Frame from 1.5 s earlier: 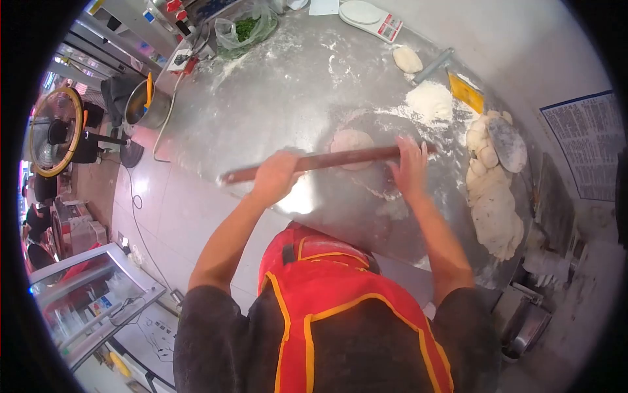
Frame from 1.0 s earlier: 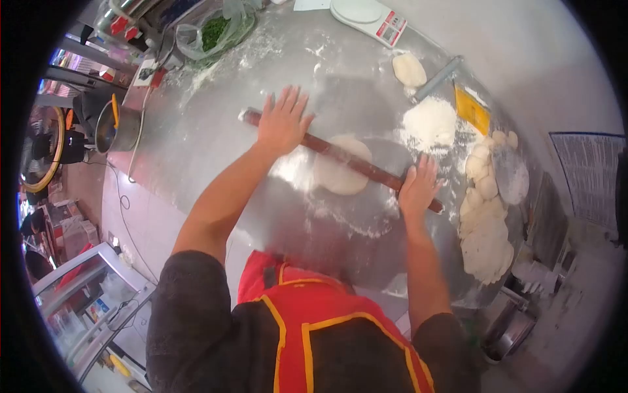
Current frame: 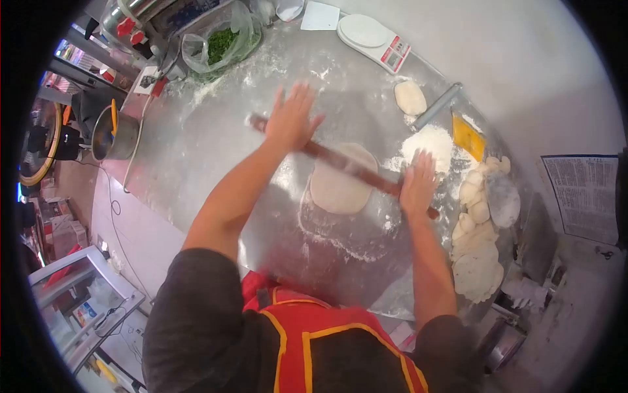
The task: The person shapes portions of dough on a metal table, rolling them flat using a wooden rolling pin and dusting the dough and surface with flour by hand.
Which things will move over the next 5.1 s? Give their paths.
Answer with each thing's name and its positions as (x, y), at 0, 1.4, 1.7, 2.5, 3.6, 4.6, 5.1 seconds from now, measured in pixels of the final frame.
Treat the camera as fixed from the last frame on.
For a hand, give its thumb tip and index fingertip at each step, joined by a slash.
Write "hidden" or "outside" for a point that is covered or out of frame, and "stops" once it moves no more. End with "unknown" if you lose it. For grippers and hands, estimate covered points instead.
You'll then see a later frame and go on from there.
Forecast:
long wooden rolling pin: (345, 164) (351, 167) (336, 218) (342, 182) (320, 246) (337, 221) (326, 254)
left hand: (320, 114)/(312, 87) (330, 113)/(323, 85) (293, 200)/(284, 170) (328, 132)/(323, 103) (272, 249)/(275, 238) (306, 183)/(299, 155) (266, 253)/(264, 247)
right hand: (407, 170)/(423, 154) (419, 156)/(434, 141) (386, 239)/(399, 222) (418, 182)/(435, 166) (378, 241)/(386, 231) (403, 216)/(418, 200) (390, 264)/(394, 250)

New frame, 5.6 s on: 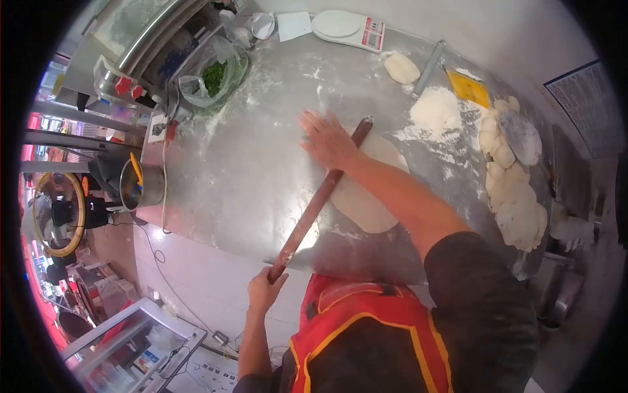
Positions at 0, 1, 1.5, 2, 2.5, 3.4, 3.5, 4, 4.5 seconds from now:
long wooden rolling pin: (321, 198) (361, 218) (392, 243) (416, 203) (405, 207) (339, 199) (309, 180) (246, 148) (246, 148)
round piece of dough: (368, 183) (368, 183) (368, 183) (368, 183) (368, 183) (368, 183) (381, 177) (358, 175) (467, 154)
left hand: (287, 275)/(275, 274) (331, 292)/(318, 295) (350, 291)/(339, 290) (423, 191)/(422, 163) (402, 185)/(403, 159) (284, 215)/(280, 202) (271, 217)/(263, 209) (330, 177)/(324, 163) (507, 186)/(511, 172)
right hand: (304, 145)/(301, 118) (351, 182)/(346, 156) (440, 220)/(440, 202) (445, 263)/(455, 250) (431, 267)/(440, 249) (406, 213)/(408, 194) (419, 201)/(434, 186) (373, 194)/(373, 183) (453, 253)/(455, 241)

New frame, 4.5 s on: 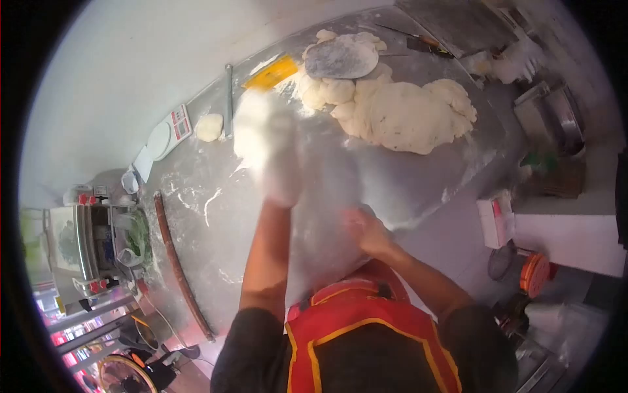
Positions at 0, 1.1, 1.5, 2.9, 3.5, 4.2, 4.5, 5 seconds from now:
long wooden rolling pin: (177, 269) (177, 269) (177, 269) (182, 276) (226, 281) (238, 227) (232, 217) (255, 253)
round piece of dough: (272, 147) (402, 112) stops
round piece of dough: (209, 127) (209, 127) (201, 142) hidden hidden (225, 233) stops
left hand: (307, 138)/(301, 122) (216, 236)/(194, 232) (211, 241)/(194, 237) (193, 288)/(182, 289) (226, 301)/(222, 297) (208, 226)/(191, 219) (205, 221)/(185, 214) (230, 265)/(211, 257)
right hand: (348, 224)/(345, 212) (233, 161)/(227, 148) (202, 147)/(209, 130) (238, 237)/(226, 229) (256, 251)/(236, 238) (267, 177)/(259, 157) (261, 174)/(253, 153) (300, 213)/(290, 193)

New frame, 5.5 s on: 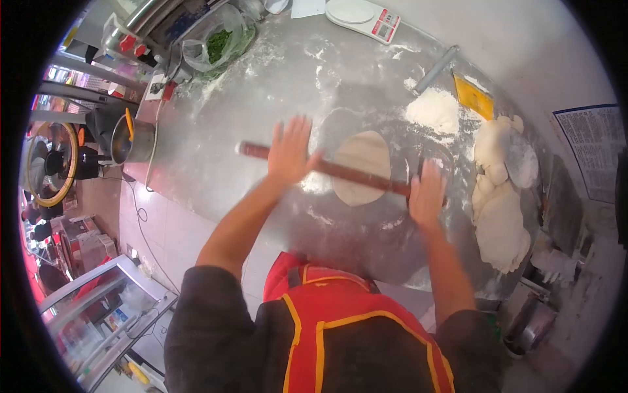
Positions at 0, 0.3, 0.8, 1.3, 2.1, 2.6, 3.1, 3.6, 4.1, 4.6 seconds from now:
long wooden rolling pin: (343, 173) (332, 199) (325, 219) (343, 165) (338, 197) (339, 182) (346, 132) (338, 175) (344, 134) (336, 160)
round piece of dough: (361, 168) (356, 177) (344, 185) (355, 176) (355, 176) (355, 176) (355, 176) (356, 191) (356, 167) (357, 177)
left hand: (319, 153)/(309, 122) (305, 207)/(303, 193) (299, 229)/(297, 216) (316, 138)/(304, 111) (297, 186)/(286, 161) (301, 180)/(288, 155) (318, 109)/(301, 84) (302, 171)/(294, 147) (323, 137)/(322, 113) (332, 168)/(321, 157)
right hand: (414, 181)/(428, 162) (367, 159)/(376, 140) (360, 173)/(369, 167) (415, 149)/(426, 130) (407, 196)/(419, 177) (411, 190)/(420, 171) (416, 126)/(428, 107) (401, 187)/(412, 166) (402, 148)/(409, 129) (375, 145)/(374, 142)

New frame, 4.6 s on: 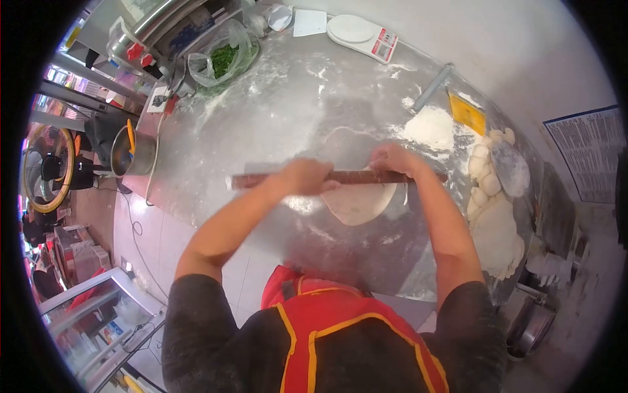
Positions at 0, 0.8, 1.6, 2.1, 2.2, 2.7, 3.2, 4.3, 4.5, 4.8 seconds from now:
long wooden rolling pin: (339, 178) (340, 248) (329, 252) (324, 247) (327, 238) (364, 162) (350, 197) (319, 248) stops
round piece of dough: (358, 195) (356, 194) (336, 145) (356, 183) (366, 188) (366, 188) (366, 188) (368, 186) (340, 175) (330, 138)
left hand: (336, 186)/(325, 175) (327, 258)/(321, 245) (316, 263)/(308, 251) (313, 255)/(306, 242) (312, 247)/(306, 234) (354, 127)/(351, 100) (318, 185)/(317, 158) (286, 254)/(283, 247) stops
right hand: (375, 163)/(374, 160) (372, 173)/(371, 166) (347, 148)/(352, 131) (378, 203)/(385, 201) (396, 222)/(403, 216) (434, 169)/(447, 155) (413, 222)/(424, 206) (364, 156)/(364, 152) (303, 159)/(300, 153) (336, 108)/(336, 104)

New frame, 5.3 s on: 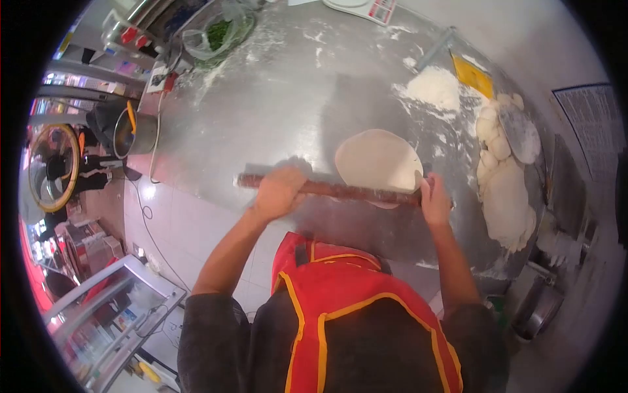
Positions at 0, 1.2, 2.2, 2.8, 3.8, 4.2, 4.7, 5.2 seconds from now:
long wooden rolling pin: (345, 192) (346, 202) (366, 199) (396, 238) (408, 203) (343, 194) (238, 115) (215, 100)
round piece of dough: (379, 167) (379, 167) (379, 167) (379, 167) (379, 167) (379, 167) (385, 161) (314, 174)
left hand: (302, 196)/(305, 177) (303, 185)/(305, 170) (294, 249)/(286, 241) (313, 217)/(310, 211) (394, 176)/(407, 154) (324, 172)/(342, 161) (236, 132)/(226, 123) (347, 169)/(355, 165)
right hand: (416, 186)/(423, 176) (417, 227)/(431, 211) (396, 179)/(397, 157) (428, 240)/(434, 224) (392, 267)/(407, 253) (370, 259)/(376, 238) (419, 169)/(430, 170) (318, 203)/(321, 196)

